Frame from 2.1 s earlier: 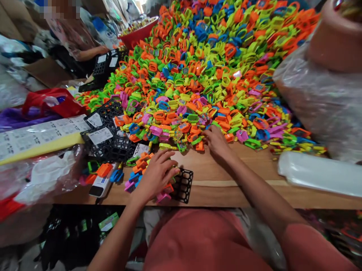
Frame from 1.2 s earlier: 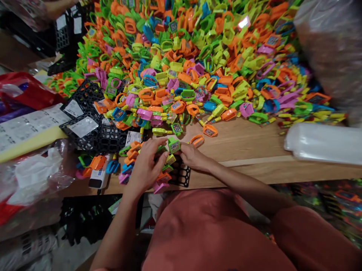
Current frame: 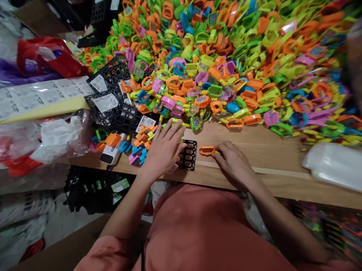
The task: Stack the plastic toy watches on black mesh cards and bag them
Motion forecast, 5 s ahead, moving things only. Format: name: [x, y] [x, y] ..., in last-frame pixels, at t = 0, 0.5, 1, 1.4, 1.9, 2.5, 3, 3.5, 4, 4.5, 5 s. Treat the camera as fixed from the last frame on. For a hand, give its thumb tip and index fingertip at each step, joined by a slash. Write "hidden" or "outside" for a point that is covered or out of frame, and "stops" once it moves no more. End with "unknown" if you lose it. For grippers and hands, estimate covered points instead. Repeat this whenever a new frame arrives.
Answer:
orange toy watch: [207, 151] [186, 154] [179, 166] [182, 168] stops
orange toy watch: [252, 119] [252, 119] [252, 119] [252, 119] [232, 129] [187, 153] [184, 160] [184, 160] hidden hidden hidden
orange toy watch: [235, 124] [235, 124] [235, 124] [235, 124] [235, 124] [235, 124] [214, 129] [194, 134] [186, 154] stops
yellow toy watch: hidden hidden hidden hidden hidden [237, 115] [237, 115] [237, 115] [237, 115] [230, 137] [195, 134]
right hand: [214, 153]/[214, 152] [185, 164]/[187, 161] [187, 167]/[181, 168] [218, 135]/[218, 131] [226, 144]/[233, 136] [191, 159]/[186, 163] [204, 138]/[197, 139] [198, 143]/[196, 140] [191, 157]/[182, 157] [216, 151]/[217, 150] [188, 146]/[192, 131]

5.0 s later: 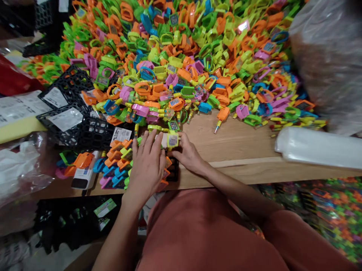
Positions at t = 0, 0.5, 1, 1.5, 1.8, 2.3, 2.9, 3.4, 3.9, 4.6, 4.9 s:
orange toy watch: [223, 114] [223, 114] [223, 114] [194, 123] [170, 140] hidden hidden hidden hidden hidden hidden
orange toy watch: hidden hidden hidden hidden hidden hidden hidden [180, 157] [169, 176] [163, 180] [163, 180]
green toy watch: [174, 126] [174, 126] [174, 126] [174, 126] [174, 126] [174, 126] [174, 126] [174, 126] [174, 126] [176, 147] [179, 150]
left hand: [163, 151]/[164, 134] [162, 152]/[164, 134] [168, 147]/[167, 149] [162, 147]/[165, 134] [162, 148]/[164, 132] [168, 150]/[172, 141] [161, 138]/[164, 129] [166, 146]/[168, 132] [172, 149]/[165, 132] [167, 151]/[162, 135] [166, 151]/[162, 135]
right hand: [170, 153]/[171, 136] [173, 156]/[168, 157] [174, 151]/[167, 153] [199, 139]/[198, 132] [172, 150]/[166, 149] [170, 152]/[163, 153] [188, 102]/[183, 101] [177, 167]/[177, 166] [178, 172]/[171, 178] [184, 144]/[171, 141] [180, 140]/[175, 143]

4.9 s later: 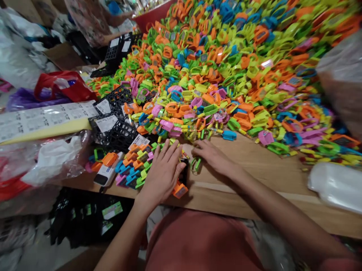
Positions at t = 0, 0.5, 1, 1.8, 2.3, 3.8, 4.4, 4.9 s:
green toy watch: [196, 165] [193, 166] [185, 179] [183, 180] [183, 180] [183, 180] hidden hidden
yellow toy watch: hidden hidden hidden [185, 149] [189, 163] [183, 179] [183, 179] hidden
left hand: [185, 162]/[183, 147] [181, 160]/[182, 145] [188, 165]/[183, 147] [182, 163]/[180, 145] [179, 162]/[182, 146] [177, 165]/[183, 148] [190, 164]/[189, 157] [185, 166]/[186, 156]
right hand: [198, 155]/[192, 157] [189, 177]/[187, 176] [190, 180]/[183, 183] [195, 156]/[193, 155] [192, 174]/[185, 174] [189, 168]/[186, 165] [190, 180]/[180, 176] [191, 148]/[185, 149]

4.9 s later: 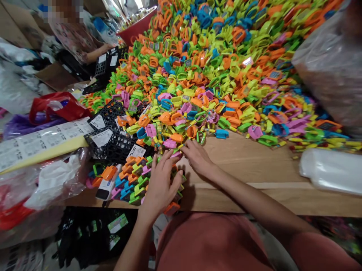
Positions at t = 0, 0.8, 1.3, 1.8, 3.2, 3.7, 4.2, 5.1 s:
black mesh card with toy watches: [148, 183] [148, 183] [148, 183] [174, 202] [221, 185] stops
orange toy watch: [172, 209] [172, 209] [172, 209] [173, 246] hidden hidden hidden hidden
pink toy watch: [170, 144] [183, 163] [184, 172] [206, 205] [263, 217] hidden hidden hidden
clear plastic bag: hidden hidden hidden hidden outside [321, 86] [228, 99] [209, 110]
left hand: [180, 171]/[181, 161] [180, 173]/[179, 152] [184, 174]/[185, 169] [141, 189]/[145, 175] [210, 162]/[210, 145] [262, 139]/[252, 133] [241, 109]/[235, 113] [233, 95]/[221, 109]
right hand: [186, 152]/[181, 153] [187, 171]/[179, 170] [187, 178]/[182, 181] [209, 202]/[205, 205] outside outside/[360, 24] [260, 52]/[245, 74] [220, 110]/[220, 120]

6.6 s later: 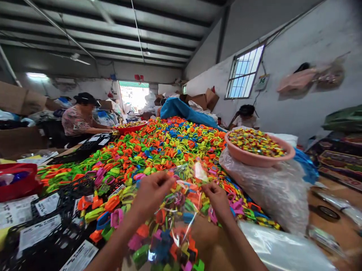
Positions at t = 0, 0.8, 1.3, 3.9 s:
black mesh card with toy watches: [176, 252] [176, 252] [176, 252] outside
clear plastic bag: [181, 207] [171, 204] [176, 191] [180, 231]
left hand: [174, 176]/[168, 187] [151, 191]/[150, 194] [170, 179]/[177, 175] outside
right hand: [202, 184]/[206, 195] [193, 191]/[203, 195] [186, 181]/[184, 176] outside

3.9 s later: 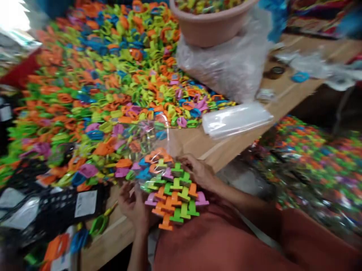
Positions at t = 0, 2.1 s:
black mesh card with toy watches: [170, 190] [301, 226]
clear plastic bag: [148, 151] [318, 230]
left hand: [134, 188]/[127, 188] [301, 195]/[302, 189]
right hand: [179, 166]/[177, 164] [330, 222]/[327, 210]

